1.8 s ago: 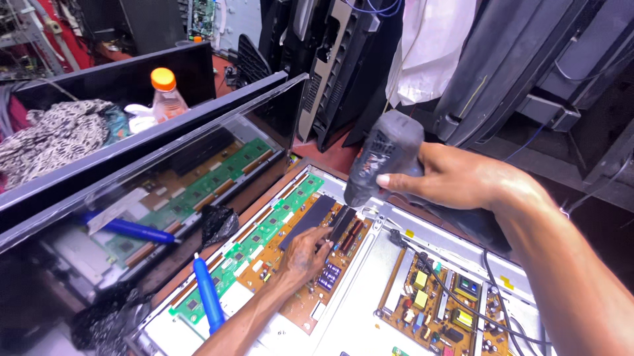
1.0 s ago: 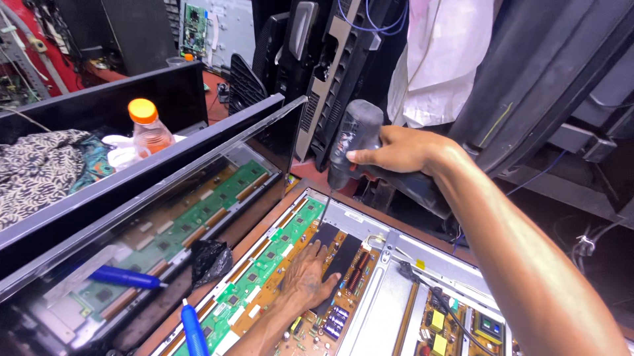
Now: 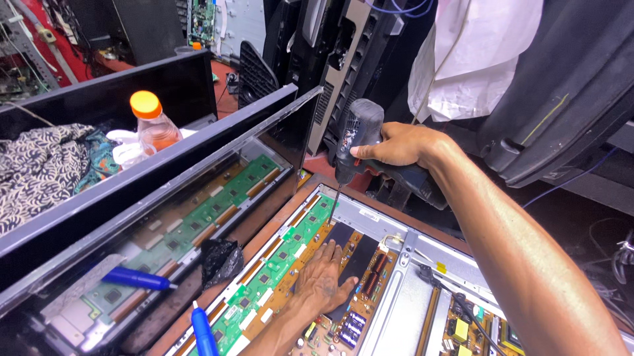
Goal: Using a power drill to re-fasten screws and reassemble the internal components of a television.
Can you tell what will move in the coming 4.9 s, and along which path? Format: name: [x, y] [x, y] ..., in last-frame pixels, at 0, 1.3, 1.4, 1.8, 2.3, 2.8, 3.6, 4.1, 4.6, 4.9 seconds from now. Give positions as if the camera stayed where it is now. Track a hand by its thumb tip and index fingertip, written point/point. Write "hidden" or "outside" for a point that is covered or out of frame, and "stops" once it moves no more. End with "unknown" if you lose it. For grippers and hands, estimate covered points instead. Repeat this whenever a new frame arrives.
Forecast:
dark grey cordless drill: [360, 135] [347, 138] [345, 137] [349, 140] [359, 151] [418, 269] outside outside outside outside
left hand: [357, 283]/[338, 251] [357, 286]/[340, 257] [357, 287]/[339, 257] [357, 285]/[340, 257] [357, 286]/[341, 256] [327, 324]/[328, 305] outside outside outside outside
right hand: [351, 157]/[359, 166] [339, 163]/[352, 171] [338, 162]/[356, 163] [342, 164]/[351, 168] [354, 178]/[359, 174] [410, 325]/[428, 267] outside outside outside outside

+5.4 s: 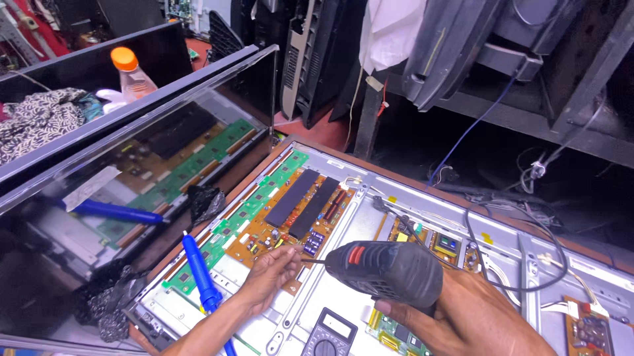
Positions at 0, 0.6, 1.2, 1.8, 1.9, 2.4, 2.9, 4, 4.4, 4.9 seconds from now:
dark grey cordless drill: [388, 271] [424, 264] [450, 234] [442, 219] [443, 224] [458, 218] [454, 221] [463, 234] [468, 239] [486, 247]
small metal screw: [300, 259] [309, 242] [316, 229] [316, 220] [316, 222] [319, 226] [315, 227] [320, 232] stops
left hand: [292, 257]/[301, 251] [299, 238]/[308, 240] [314, 233]/[318, 230] [313, 225]/[322, 224] [312, 227]/[320, 226] [316, 225]/[325, 227] [312, 227]/[323, 227] [317, 235]/[325, 232] stops
right hand: [385, 313]/[398, 300] [411, 307]/[405, 279] [433, 276]/[420, 247] [428, 267]/[420, 246] [427, 269]/[416, 237] [455, 273]/[466, 224] [470, 286]/[446, 261] [452, 283]/[460, 229] [454, 292]/[465, 231] [472, 294]/[479, 237]

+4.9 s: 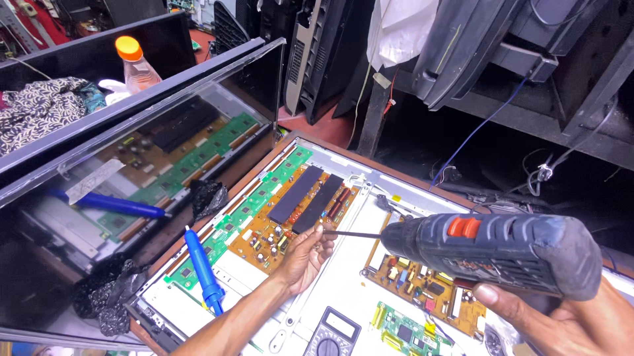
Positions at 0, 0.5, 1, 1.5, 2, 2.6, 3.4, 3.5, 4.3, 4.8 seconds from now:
dark grey cordless drill: [497, 251] [506, 256] [502, 249] [490, 246] [475, 240] [431, 130] [404, 108] [403, 109] [401, 111] [393, 108]
small metal screw: [324, 231] [324, 229] [324, 232] [321, 231] [323, 229] [351, 193] [357, 176] [358, 176] [357, 177] [358, 182]
left hand: [321, 235]/[330, 231] [321, 236]/[331, 229] [322, 235]/[332, 233] [317, 234]/[328, 232] [312, 224]/[339, 229] [333, 257]/[344, 250] [344, 259]/[353, 273] [344, 260]/[354, 274] [346, 261]/[353, 273] [366, 265]/[349, 250]
right hand: [483, 298]/[490, 241] [490, 298]/[514, 247] [489, 303]/[501, 241] [476, 292]/[469, 245] [461, 287]/[441, 252] [422, 162]/[425, 159] [392, 129]/[408, 145] [392, 129]/[405, 144] [391, 131]/[396, 142] [385, 131]/[396, 142]

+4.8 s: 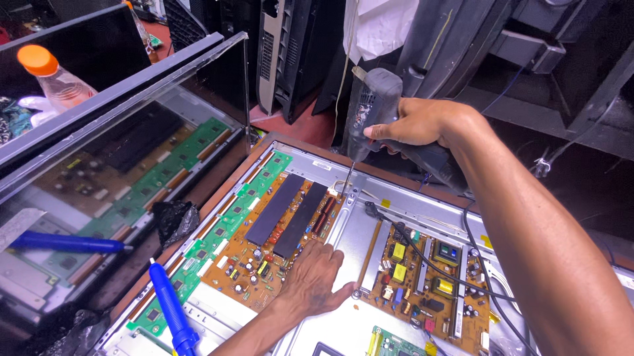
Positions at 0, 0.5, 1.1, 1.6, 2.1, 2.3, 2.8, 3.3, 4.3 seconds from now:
dark grey cordless drill: [374, 112] [375, 112] [368, 118] [383, 160] [386, 235] [380, 258] [399, 304] [391, 325] outside
left hand: [356, 287]/[336, 269] [350, 291]/[333, 282] [331, 277]/[333, 279] [314, 290]/[329, 283] [310, 296]/[311, 297] [304, 292]/[312, 288] [317, 302]/[313, 297] [331, 328]/[335, 321] outside
right hand: [366, 139]/[380, 150] [366, 137]/[381, 151] [361, 147]/[375, 156] [376, 196]/[404, 199] [375, 282]/[383, 255] [367, 307]/[374, 276] outside/[393, 324] outside/[371, 330] outside

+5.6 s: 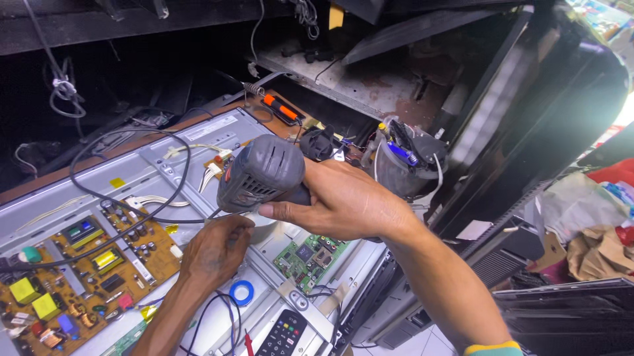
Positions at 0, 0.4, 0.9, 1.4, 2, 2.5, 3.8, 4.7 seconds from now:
dark grey cordless drill: [260, 174] [284, 164] [288, 179] [290, 206] [320, 178] [314, 193] [288, 222] [255, 222]
left hand: [247, 237]/[252, 231] [221, 245]/[220, 242] [200, 253]/[193, 241] [230, 246]/[222, 252] [288, 245]/[291, 231] [241, 255]/[243, 248] [159, 295]/[167, 279] [136, 340]/[146, 318]
right hand: [265, 217]/[266, 186] [283, 210]/[272, 190] [286, 224]/[272, 198] [294, 249]/[294, 229] [318, 223]/[321, 207] [320, 236]/[303, 203] [305, 269]/[296, 243] [274, 265]/[254, 248]

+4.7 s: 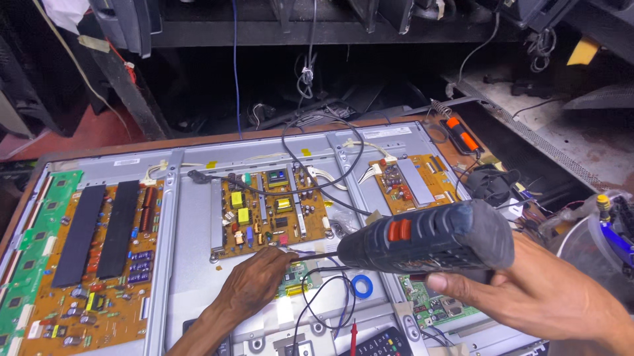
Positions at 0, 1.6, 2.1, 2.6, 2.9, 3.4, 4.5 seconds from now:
dark grey cordless drill: [431, 239] [424, 206] [423, 200] [399, 201] [360, 198] [354, 190] [396, 164]
right hand: [434, 287]/[418, 261] [456, 261]/[421, 215] [458, 256]/[420, 209] [426, 257]/[392, 206] [373, 253]/[366, 215] [361, 239]/[343, 217] [431, 227]/[392, 193]

